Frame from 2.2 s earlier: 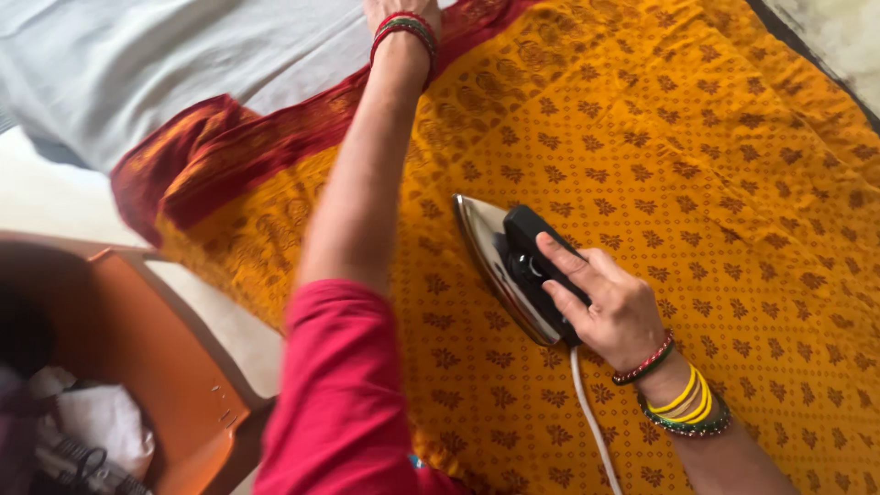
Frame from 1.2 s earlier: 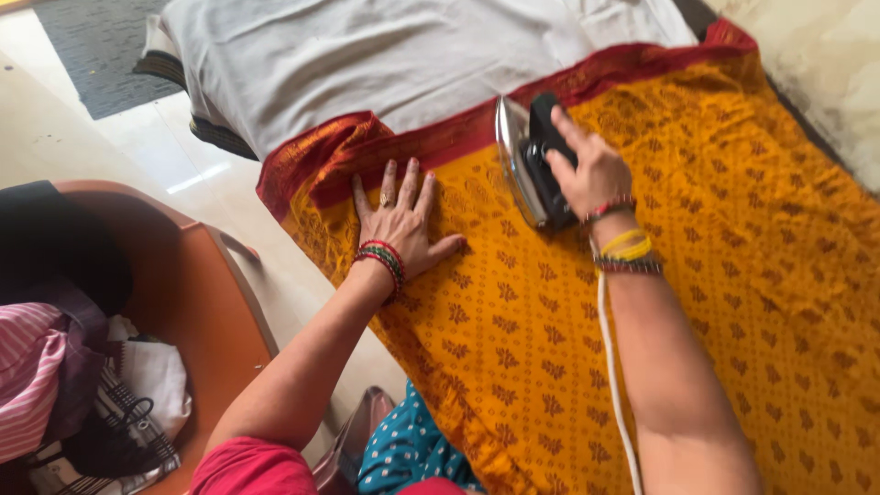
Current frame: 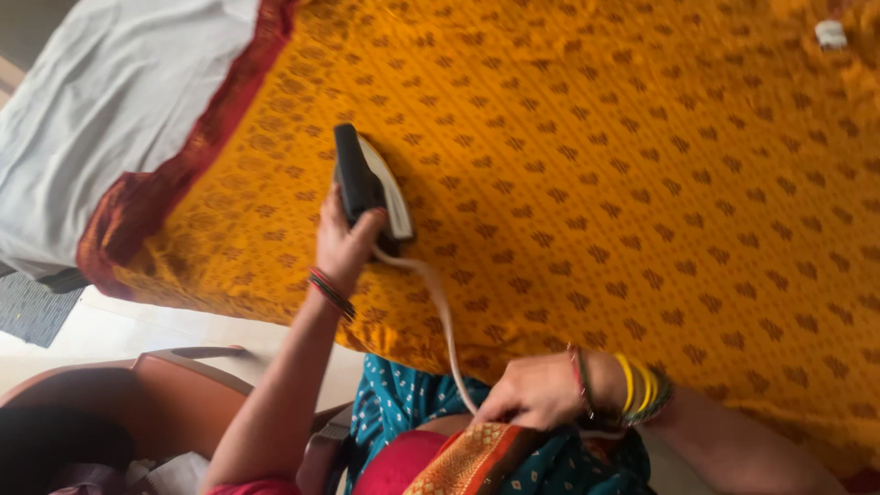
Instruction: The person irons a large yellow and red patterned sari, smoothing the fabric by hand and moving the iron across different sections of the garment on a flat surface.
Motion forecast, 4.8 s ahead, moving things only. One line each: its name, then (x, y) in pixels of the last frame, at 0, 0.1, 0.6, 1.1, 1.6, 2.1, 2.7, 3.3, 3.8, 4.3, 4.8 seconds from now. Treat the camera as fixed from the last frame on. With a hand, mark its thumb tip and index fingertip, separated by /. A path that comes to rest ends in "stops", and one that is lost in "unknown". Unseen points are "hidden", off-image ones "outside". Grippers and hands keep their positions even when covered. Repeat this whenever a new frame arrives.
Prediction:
black and silver clothes iron: (370, 188) (377, 183) (507, 206) (596, 224) (607, 218) (613, 216) (701, 253) (780, 262) (871, 287) outside outside
left hand: (380, 212)/(352, 186) (376, 204)/(355, 177) (489, 240)/(476, 192) (573, 243)/(569, 233) (524, 193)/(517, 148) (529, 198)/(522, 154) (529, 197)/(522, 154) (518, 194)/(508, 154) stops
right hand: (498, 422)/(473, 417) (511, 377)/(498, 366) (597, 207)/(599, 181) (636, 198)/(629, 178) (640, 188)/(643, 163) (619, 226)/(640, 172) (719, 259)/(730, 211) (795, 265)/(838, 217) outside outside outside

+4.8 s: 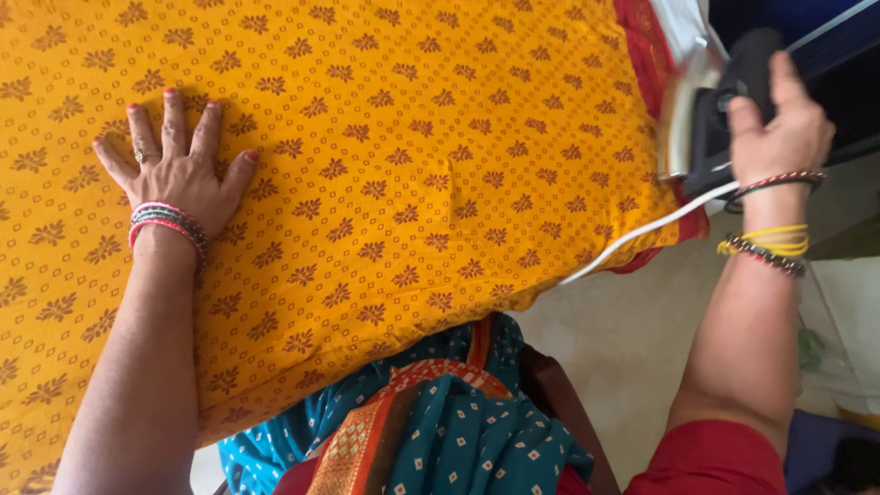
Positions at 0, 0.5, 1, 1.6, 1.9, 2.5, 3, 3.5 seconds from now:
black and silver clothes iron: (718, 117) (577, 120) (627, 60) (675, 12) (582, 25) (580, 4) outside outside
left hand: (252, 156)/(210, 103) (399, 134)/(367, 84) (496, 103)/(478, 44) (498, 91)/(478, 34) (495, 90)/(477, 31) (484, 14)/outside outside outside
right hand: (740, 112)/(788, 70) (591, 113)/(609, 63) (642, 54)/outside outside (601, 13)/outside outside outside outside

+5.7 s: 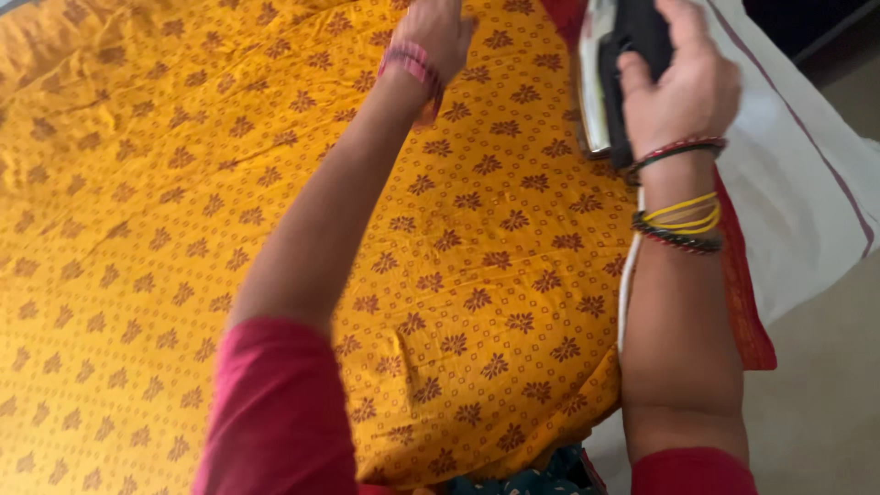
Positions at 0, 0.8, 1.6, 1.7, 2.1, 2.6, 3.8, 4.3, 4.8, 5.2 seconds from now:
black and silver clothes iron: (622, 76) (442, 157) (519, 194) (556, 191) (665, 210) (455, 303) (553, 245) (616, 231) (786, 236) (523, 202)
left hand: (468, 37)/outside (319, 217)/(291, 157) (308, 213)/(276, 161) (308, 214)/(277, 163) (312, 216)/(281, 166) (311, 218)/(280, 167) (298, 215)/(267, 164) (446, 217)/(424, 161) (496, 218)/(479, 154) (491, 208)/(443, 135)
right hand: (621, 60)/outside (452, 152)/(453, 104) (529, 183)/(543, 136) (556, 182)/(572, 137) (670, 199)/(700, 159) (468, 321)/(469, 270) (562, 244)/(576, 191) (625, 228)/(648, 171) (780, 235)/(845, 170) (544, 206)/(541, 141)

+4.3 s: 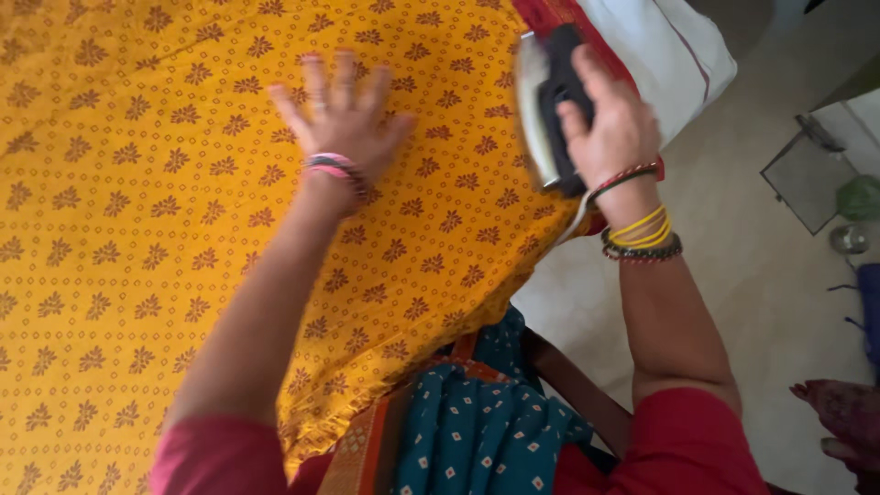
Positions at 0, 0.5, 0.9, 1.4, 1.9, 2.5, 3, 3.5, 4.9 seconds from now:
black and silver clothes iron: (557, 110) (679, 94) (481, 84) outside outside (582, 9) (712, 105) hidden (410, 73)
left hand: (405, 118)/(375, 67) (451, 117)/(427, 59) (450, 98)/(395, 32) (455, 113)/(419, 62) (449, 113)/(416, 60) (445, 110)/(410, 57) (443, 99)/(407, 47) (437, 81)/(404, 33) (354, 51)/(341, 5)
right hand: (565, 104)/(582, 43) (676, 90)/(716, 26) (501, 82)/(498, 14) outside outside outside (718, 93)/(753, 28) unknown

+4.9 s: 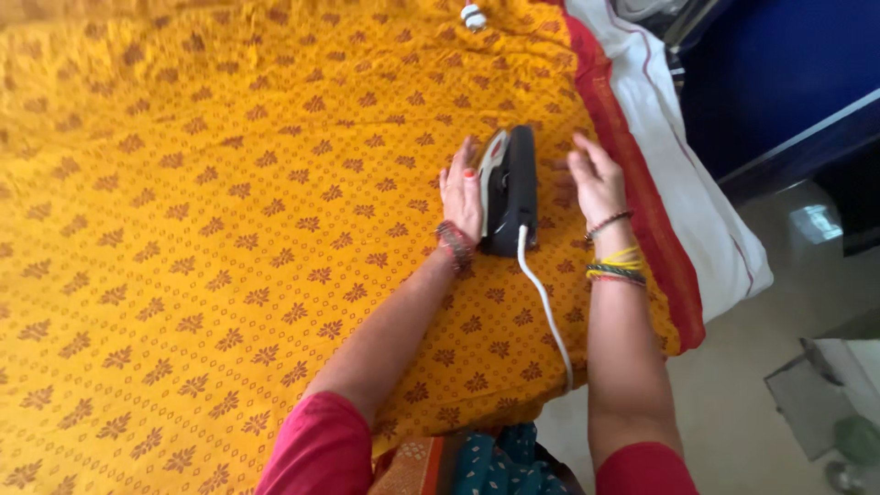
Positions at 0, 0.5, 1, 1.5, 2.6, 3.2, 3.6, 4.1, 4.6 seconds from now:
black and silver clothes iron: (507, 190) (513, 172) (503, 197) (533, 239) (520, 267) (574, 260) (502, 276) (426, 283) (378, 262)
left hand: (473, 167)/(467, 135) (549, 222)/(541, 165) (513, 243)/(499, 173) (557, 297)/(548, 221) (282, 310)/(250, 271) (281, 301)/(246, 262) (277, 303)/(240, 264) (272, 310)/(234, 266) (267, 304)/(229, 264)
right hand: (563, 158)/(564, 140) (564, 171)/(566, 162) (569, 163)/(571, 156) (575, 169)/(576, 157) (513, 273)/(548, 229) (589, 267)/(604, 229) (520, 288)/(523, 249) (449, 288)/(444, 246) (400, 266)/(391, 216)

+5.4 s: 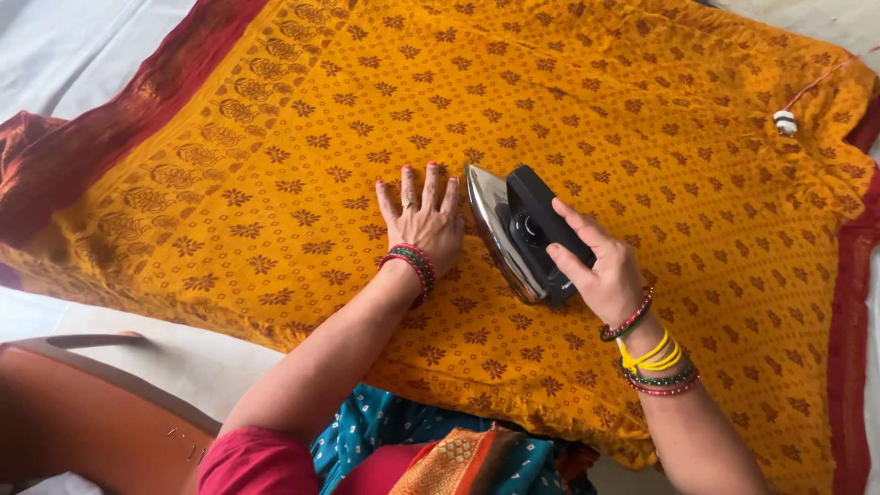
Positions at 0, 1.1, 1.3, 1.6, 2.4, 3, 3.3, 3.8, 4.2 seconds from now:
black and silver clothes iron: (525, 235) (535, 288) (520, 352) (631, 301) (568, 234) (456, 194) (350, 226) (350, 182) (323, 127)
left hand: (460, 220)/(451, 175) (370, 138)/(350, 125) (413, 196)/(381, 155) (447, 393)/(467, 336) (431, 401)/(440, 394) (431, 404)/(440, 395) (434, 401)/(437, 392) (271, 144)/(254, 101) (197, 120)/(151, 83)
right hand: (559, 243)/(568, 198) (570, 313)/(568, 266) (566, 374)/(554, 349) (658, 322)/(672, 283) (589, 245)/(601, 206) (478, 210)/(476, 163) (389, 227)/(372, 177) (373, 182)/(370, 133) (336, 129)/(336, 77)

